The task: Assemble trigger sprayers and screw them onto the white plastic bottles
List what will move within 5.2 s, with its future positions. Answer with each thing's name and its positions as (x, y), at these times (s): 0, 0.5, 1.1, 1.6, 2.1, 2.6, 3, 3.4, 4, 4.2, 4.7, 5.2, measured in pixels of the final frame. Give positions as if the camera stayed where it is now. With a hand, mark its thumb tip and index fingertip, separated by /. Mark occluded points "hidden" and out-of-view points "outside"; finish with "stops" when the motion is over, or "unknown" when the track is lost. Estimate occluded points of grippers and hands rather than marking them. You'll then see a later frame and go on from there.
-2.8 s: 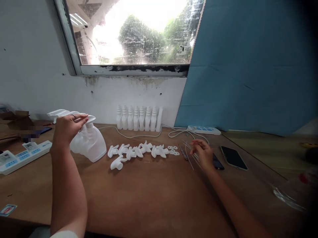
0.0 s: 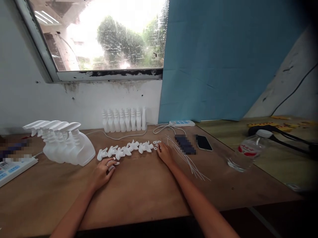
white trigger sprayer head: (113, 163) (117, 165) (141, 160) (139, 166) (141, 163) (141, 164) (141, 165) stops
small white ring gasket: hidden hidden (155, 150) (138, 165) (139, 162) hidden hidden hidden hidden hidden hidden hidden
left hand: (113, 169)/(117, 164) (119, 164)/(119, 163) (144, 163)/(144, 160) (144, 169)/(144, 168) (142, 169)/(142, 159) (140, 168)/(140, 164) (141, 168)/(142, 166) (140, 167)/(143, 166) (142, 169)/(141, 164) (141, 169)/(141, 161) (141, 169)/(142, 163) (142, 170)/(141, 158)
right hand: (159, 148)/(157, 148) (160, 148)/(157, 147) (155, 151)/(153, 150) (143, 166)/(139, 167) (144, 167)/(140, 164) (143, 166)/(139, 163) (143, 166)/(139, 165) (142, 166)/(139, 165) (151, 155)/(147, 154) (167, 148)/(165, 150) (174, 153)/(174, 153) (171, 153)/(171, 152)

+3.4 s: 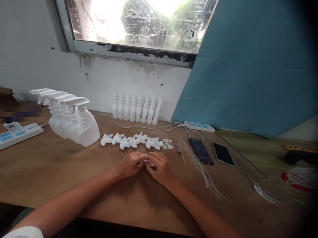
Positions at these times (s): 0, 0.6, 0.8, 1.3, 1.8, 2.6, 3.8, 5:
thin white dip tube: hidden hidden hidden (194, 162) (187, 163) (160, 132) (147, 133) (146, 130)
left hand: (146, 162)/(149, 161) (147, 164)/(147, 159) (147, 164)/(148, 156) (147, 164)/(148, 158) (147, 166)/(148, 153) (148, 166)/(150, 159) (149, 165)/(148, 162) (149, 163)/(149, 157)
right hand: (149, 162)/(145, 159) (162, 152)/(156, 150) (179, 148)/(176, 149) (186, 155)/(185, 155) (182, 154)/(182, 154) (158, 134)/(159, 144) (147, 139)/(150, 151) (150, 163)/(150, 157)

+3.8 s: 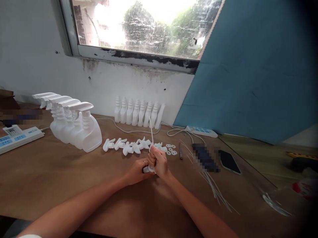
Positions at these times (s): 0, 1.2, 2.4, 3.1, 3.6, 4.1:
white trigger sprayer head: (148, 169) (153, 166) (160, 159) (161, 158) (184, 158) (181, 161)
white plastic bottle: (117, 111) (117, 111) (120, 110) (118, 106) (137, 107) (140, 111)
thin white dip tube: (152, 140) (151, 137) (158, 134) (159, 133) (174, 123) (167, 128)
left hand: (154, 174)/(152, 171) (154, 173)/(154, 166) (122, 115)/(121, 110) (118, 113)/(113, 107) (128, 115)/(127, 107) (131, 119)/(129, 111)
right hand: (153, 147)/(156, 159) (155, 172)/(155, 165) (164, 159)/(163, 158) (165, 158)/(164, 156) (189, 156)/(185, 151) (185, 158)/(181, 154)

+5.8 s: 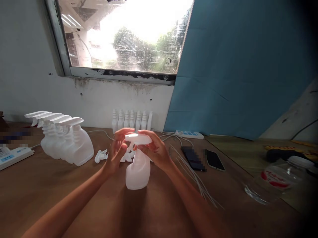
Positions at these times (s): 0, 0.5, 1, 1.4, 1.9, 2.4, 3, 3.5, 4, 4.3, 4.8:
white trigger sprayer head: (139, 139) (142, 143) (141, 144) (139, 144) (140, 144) (143, 154) (76, 161) (22, 135) (3, 126) (3, 126) (16, 131)
white plastic bottle: (138, 171) (138, 173) (135, 174) (133, 174) (133, 176) (140, 187) (97, 190) (53, 166) (28, 153) stops
left hand: (127, 145)/(132, 134) (148, 142)/(146, 143) (146, 142)/(143, 142) (146, 143)/(144, 143) (146, 142)/(144, 144) (133, 183)/(133, 159) (89, 201)/(88, 185) unknown
right hand: (140, 148)/(140, 133) (144, 155)/(137, 154) (139, 153)/(140, 144) (138, 153)/(138, 141) (138, 154)/(139, 151) (139, 171)/(136, 161) (139, 176)/(136, 157) (182, 151)/(181, 148) (182, 157)/(178, 154) (178, 157)/(174, 158) (163, 166)/(160, 162)

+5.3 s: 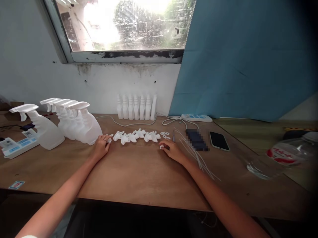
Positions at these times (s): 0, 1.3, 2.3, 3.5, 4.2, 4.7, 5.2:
white trigger sprayer head: (108, 139) (144, 151) (145, 149) (144, 149) (144, 150) (144, 150) (149, 140)
thin white dip tube: hidden hidden (189, 147) (166, 132) (157, 132) (146, 134) (125, 126)
left hand: (110, 142)/(113, 137) (143, 152)/(146, 151) (142, 154)/(145, 150) (143, 154)/(147, 147) (145, 154)/(148, 147) (145, 154)/(147, 150) (147, 145)/(147, 138)
right hand: (162, 147)/(160, 147) (149, 152)/(141, 149) (184, 144)/(184, 147) (151, 142)/(148, 144) (146, 144)/(145, 148) (143, 145)/(145, 151) (149, 143)/(154, 133)

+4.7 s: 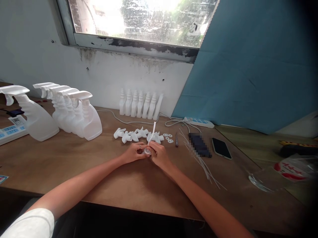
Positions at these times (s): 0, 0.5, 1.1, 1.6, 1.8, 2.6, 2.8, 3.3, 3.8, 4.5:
white trigger sprayer head: (148, 151) (155, 141) (162, 142) (176, 136) (195, 132) (185, 131) (182, 125) (168, 121) (168, 130) (166, 131)
white plastic bottle: (122, 104) (122, 104) (124, 104) (126, 97) (133, 114) (149, 139) (152, 149) (163, 158) (164, 164) (158, 162)
thin white dip tube: (153, 134) (131, 124) (143, 119) (156, 116) (169, 116) hidden hidden hidden hidden hidden
left hand: (150, 156)/(151, 151) (154, 147)/(154, 140) (124, 108)/(119, 102) (123, 106)/(119, 100) (125, 120)/(125, 113) (135, 147)/(142, 135) (140, 150)/(145, 142) (150, 155)/(149, 143) (173, 129)/(173, 125) (169, 131)/(171, 127)
right hand: (149, 146)/(150, 153) (156, 145)/(161, 134) (166, 137)/(164, 137) (177, 134)/(177, 131) (195, 131)/(197, 128) (182, 136)/(185, 128) (175, 132)/(178, 123) (164, 131)/(166, 124) (167, 141)/(157, 135) (159, 143)/(153, 140)

